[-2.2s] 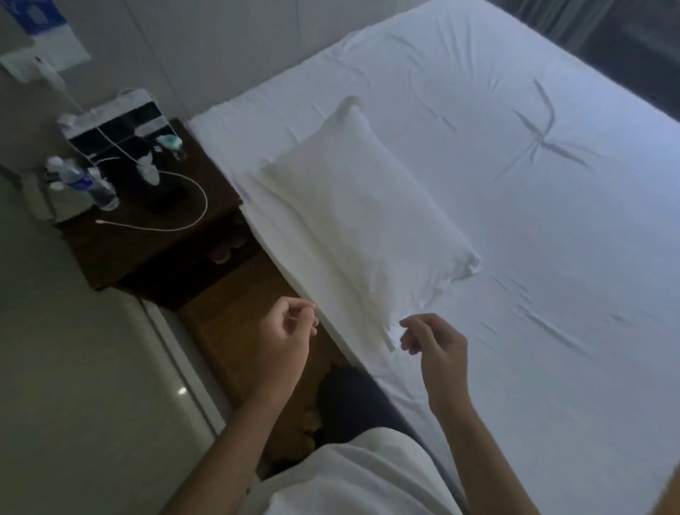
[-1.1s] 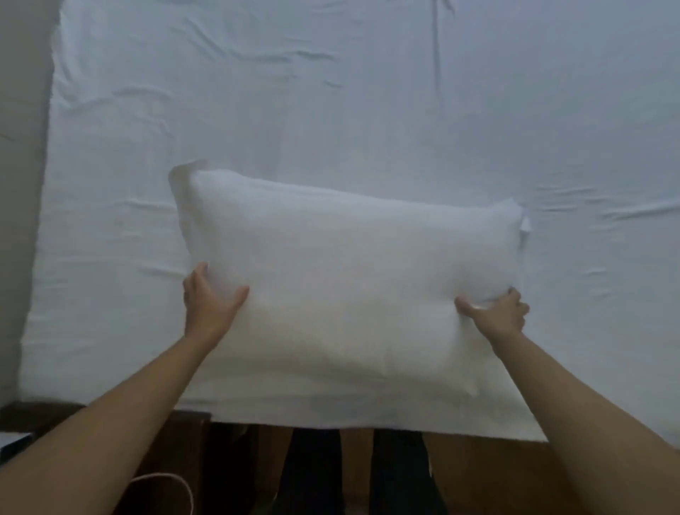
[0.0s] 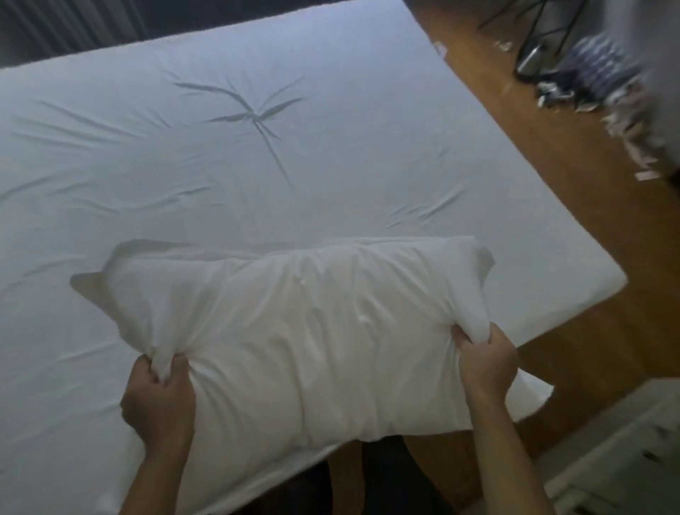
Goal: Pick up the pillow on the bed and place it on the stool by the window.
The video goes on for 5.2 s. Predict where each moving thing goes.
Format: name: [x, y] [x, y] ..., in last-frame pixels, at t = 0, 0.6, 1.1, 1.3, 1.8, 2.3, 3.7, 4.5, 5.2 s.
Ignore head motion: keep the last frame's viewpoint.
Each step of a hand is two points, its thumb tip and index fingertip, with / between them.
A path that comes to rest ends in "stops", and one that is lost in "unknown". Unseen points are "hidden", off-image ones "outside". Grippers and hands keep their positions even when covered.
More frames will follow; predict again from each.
white pillow: [313, 350] [608, 409] outside outside outside outside outside outside outside
left hand: [176, 356]/[168, 366] [526, 366]/[496, 376] outside/[667, 333] outside outside outside outside outside outside
right hand: [456, 326]/[464, 340] outside outside outside outside outside outside outside outside

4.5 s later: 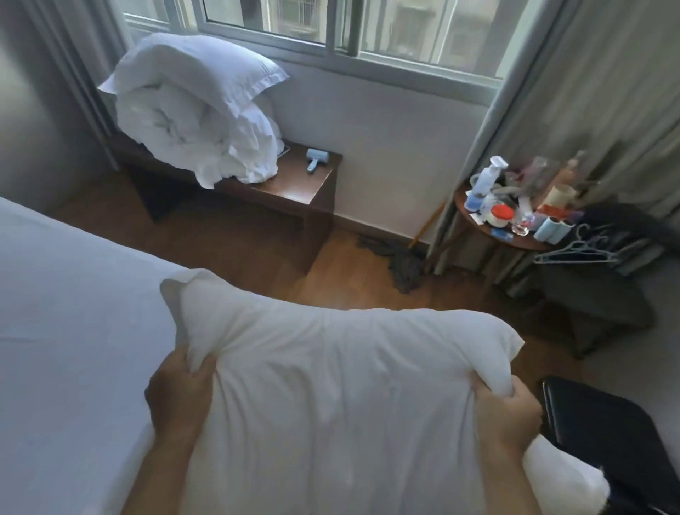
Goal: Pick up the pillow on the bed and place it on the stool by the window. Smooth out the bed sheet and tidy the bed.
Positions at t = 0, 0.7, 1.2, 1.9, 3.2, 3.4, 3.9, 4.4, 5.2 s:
white pillow: [345, 414] [301, 170] [251, 74] [184, 1] [46, 20] hidden hidden hidden hidden
left hand: [209, 351]/[198, 371] [212, 175]/[207, 186] [180, 99]/[177, 112] outside outside outside outside outside outside
right hand: [476, 367]/[482, 380] [355, 149]/[363, 155] [297, 72]/[307, 72] outside outside outside outside outside outside

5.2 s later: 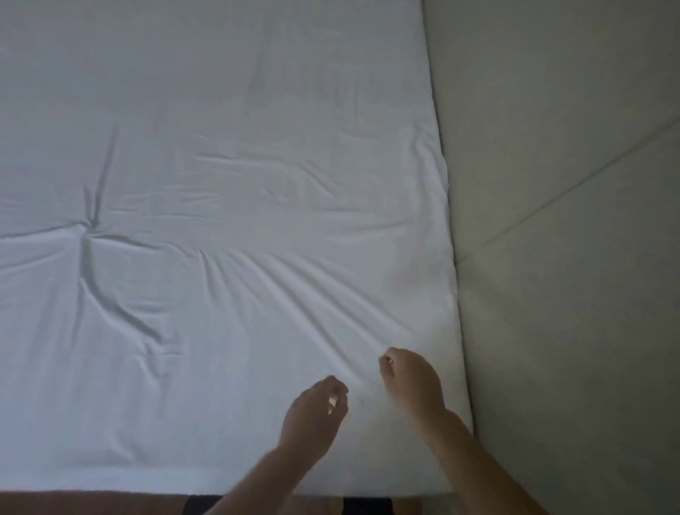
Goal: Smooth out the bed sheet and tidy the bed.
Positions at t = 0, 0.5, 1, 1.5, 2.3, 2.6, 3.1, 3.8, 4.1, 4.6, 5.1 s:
white bed sheet: [149, 170] [149, 170] [183, 176] [202, 191] [212, 196] [184, 178] [201, 184] [268, 222] [222, 195] [215, 196] [213, 195]
left hand: [346, 397]/[349, 396] [359, 300]/[352, 319] unknown
right hand: [387, 356]/[389, 370] [386, 286]/[394, 278] [376, 305]/[372, 305] [390, 277]/[402, 262] [409, 265]/[411, 266] [409, 273]/[426, 283] [416, 260]/[421, 269] [439, 298]/[439, 300] [422, 287]/[427, 298] [410, 294]/[414, 299] [413, 305]/[418, 314]

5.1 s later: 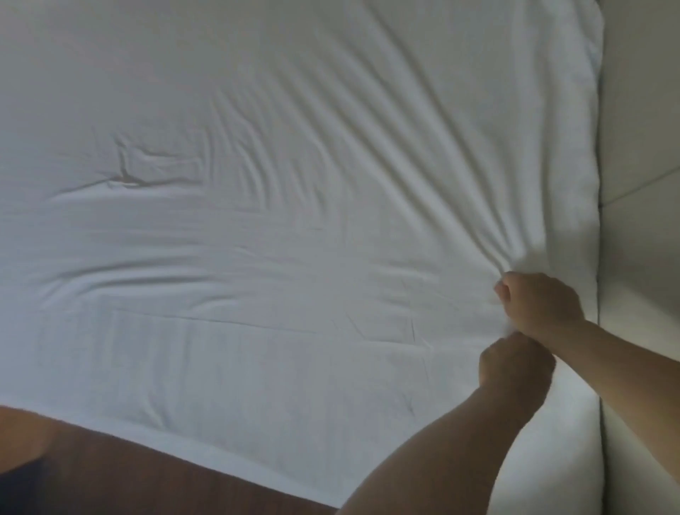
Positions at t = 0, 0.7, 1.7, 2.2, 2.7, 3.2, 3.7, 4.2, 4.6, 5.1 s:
white bed sheet: [181, 117] [135, 208] [77, 284] [62, 277] [108, 277] [144, 277] [80, 257] [63, 249] [74, 233] [147, 154]
right hand: [505, 282]/[513, 297] [287, 414]/[297, 419] [207, 454]/[192, 465] [229, 444]/[214, 463] [235, 455]/[215, 476] [302, 489]/[289, 498] [273, 487]/[259, 492] [185, 433]/[177, 455] [165, 468]/[157, 484] [105, 399]/[93, 409]

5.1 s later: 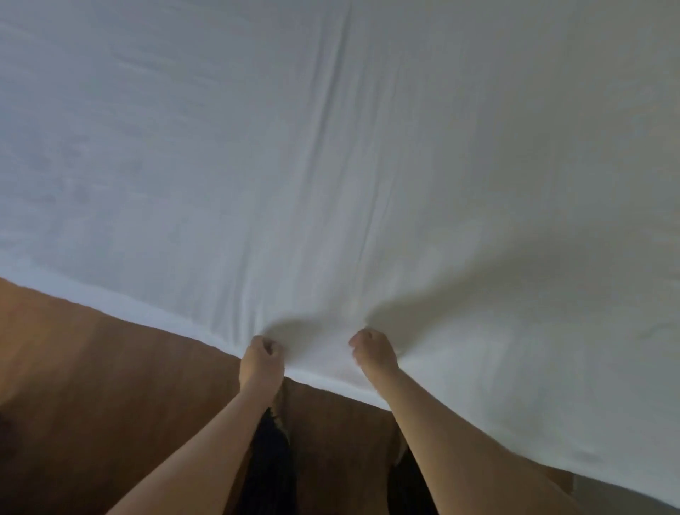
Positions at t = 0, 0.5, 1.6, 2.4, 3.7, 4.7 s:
white bed sheet: [340, 106] [340, 106] [340, 106] [340, 106] [62, 88] outside
left hand: [273, 345]/[276, 348] [234, 262]/[239, 266] outside/[11, 191] outside outside outside
right hand: [359, 340]/[346, 348] [252, 269]/[232, 284] [58, 199]/[27, 206] outside outside outside

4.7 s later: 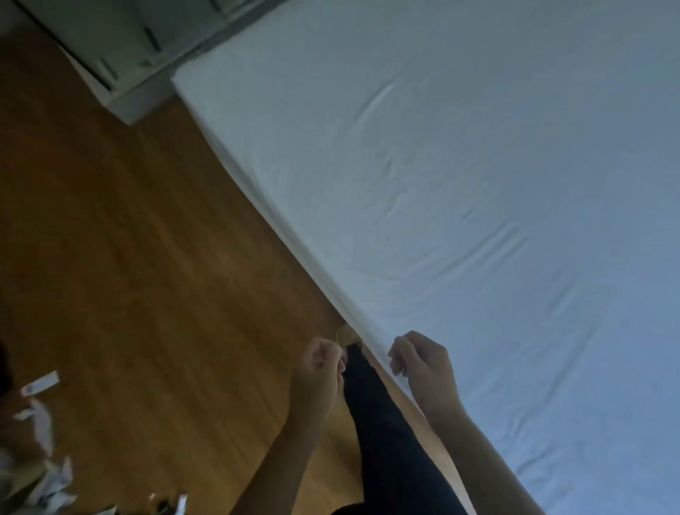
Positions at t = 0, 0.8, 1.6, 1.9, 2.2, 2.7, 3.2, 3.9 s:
white bed sheet: [542, 170] [542, 170] [542, 170] [542, 170] [542, 170] [542, 170] [542, 170] outside
left hand: [335, 351]/[343, 361] [97, 27]/[103, 37] outside outside outside outside outside outside
right hand: [399, 344]/[393, 365] [155, 22]/[133, 25] outside outside outside outside outside outside

